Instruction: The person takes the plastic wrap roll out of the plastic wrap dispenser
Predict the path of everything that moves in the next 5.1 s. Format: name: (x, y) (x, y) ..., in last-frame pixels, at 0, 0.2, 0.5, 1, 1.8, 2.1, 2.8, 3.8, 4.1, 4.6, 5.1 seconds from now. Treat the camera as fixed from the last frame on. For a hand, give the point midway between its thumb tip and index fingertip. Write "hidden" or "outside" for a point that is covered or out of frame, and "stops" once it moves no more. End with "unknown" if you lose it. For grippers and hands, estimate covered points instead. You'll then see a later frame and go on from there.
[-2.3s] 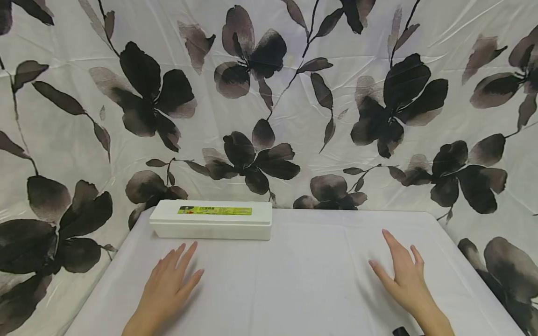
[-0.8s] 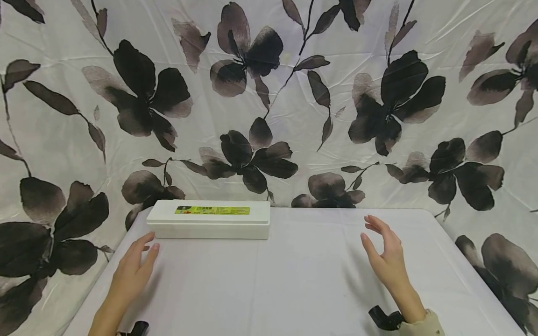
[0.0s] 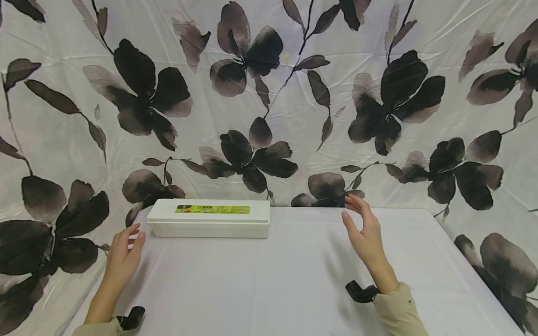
white dispenser lid with green label: (210, 210) (210, 210) (210, 210) (210, 210) (210, 210) (210, 210) (210, 210) (214, 213) (216, 214) (220, 216) (224, 217)
white plastic wrap dispenser box: (210, 227) (210, 227) (210, 227) (210, 227) (210, 227) (210, 227) (210, 227) (213, 231) (216, 231) (220, 234) (224, 235)
left hand: (135, 228) (133, 225) (128, 222) (132, 219) (140, 217) (143, 218) (144, 220) (147, 227) (149, 231) (154, 230) (157, 232)
right hand: (337, 204) (331, 201) (324, 196) (309, 197) (269, 212) (261, 215) (260, 217) (263, 220) (265, 222) (269, 224) (273, 226)

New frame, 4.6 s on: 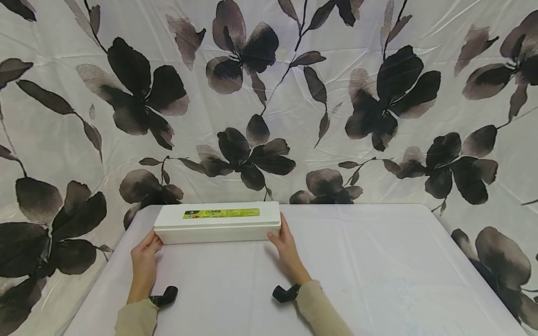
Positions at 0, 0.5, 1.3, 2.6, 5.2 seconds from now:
white dispenser lid with green label: (219, 215) (223, 216) (229, 215) (244, 218) (272, 226)
white plastic wrap dispenser box: (219, 232) (223, 233) (229, 233) (244, 236) (272, 244)
left hand: (152, 230) (156, 231) (164, 229) (178, 233) (204, 241)
right hand: (267, 221) (272, 223) (278, 222) (292, 224) (326, 232)

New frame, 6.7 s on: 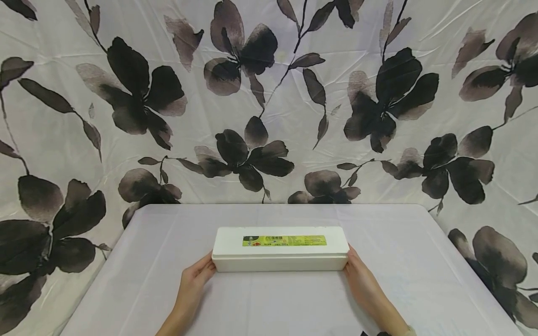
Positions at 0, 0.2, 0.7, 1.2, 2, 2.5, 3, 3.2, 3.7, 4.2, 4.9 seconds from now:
white dispenser lid with green label: (281, 241) (281, 244) (282, 249) stops
white plastic wrap dispenser box: (281, 260) (281, 263) (282, 269) (283, 272) stops
left hand: (208, 257) (206, 260) (206, 264) (203, 267) (208, 260) (217, 254) (220, 256) stops
right hand: (337, 243) (338, 245) (341, 251) (344, 253) (345, 236) (323, 226) (290, 228) (278, 235) (266, 254) stops

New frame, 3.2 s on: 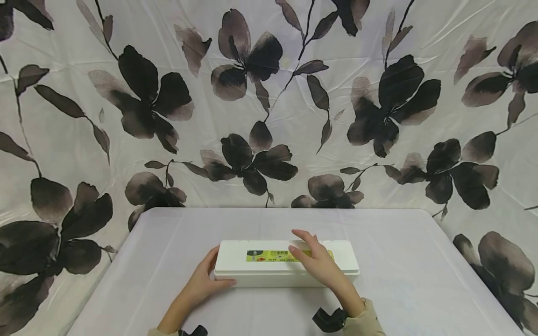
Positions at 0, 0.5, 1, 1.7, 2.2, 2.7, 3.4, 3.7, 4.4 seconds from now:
right hand: (283, 238) (271, 257) stops

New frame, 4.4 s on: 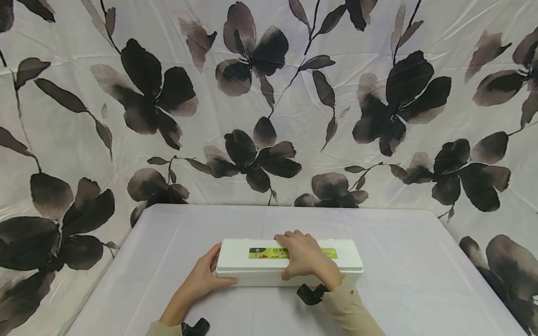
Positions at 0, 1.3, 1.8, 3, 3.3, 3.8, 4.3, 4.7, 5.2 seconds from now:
white dispenser lid with green label: (290, 254) (293, 237) (305, 227) (354, 218) (366, 217) (388, 222) (411, 233) (423, 239) (436, 241)
right hand: (270, 256) (273, 244) (283, 231) (325, 215) (336, 215) (354, 218) (376, 227) (389, 233) (405, 233)

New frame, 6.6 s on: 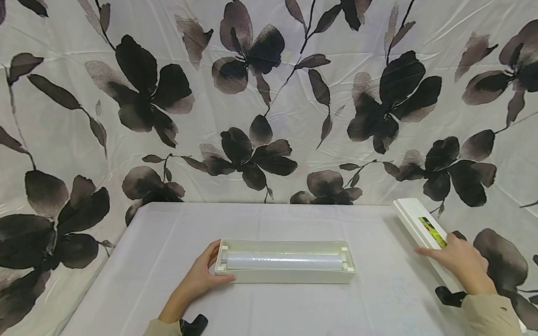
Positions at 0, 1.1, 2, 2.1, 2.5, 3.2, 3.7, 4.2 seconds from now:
white dispenser lid with green label: (446, 249) (448, 264) stops
right hand: (425, 243) (426, 258) (426, 259) (426, 258) (427, 257) (429, 257) (431, 248) (429, 235)

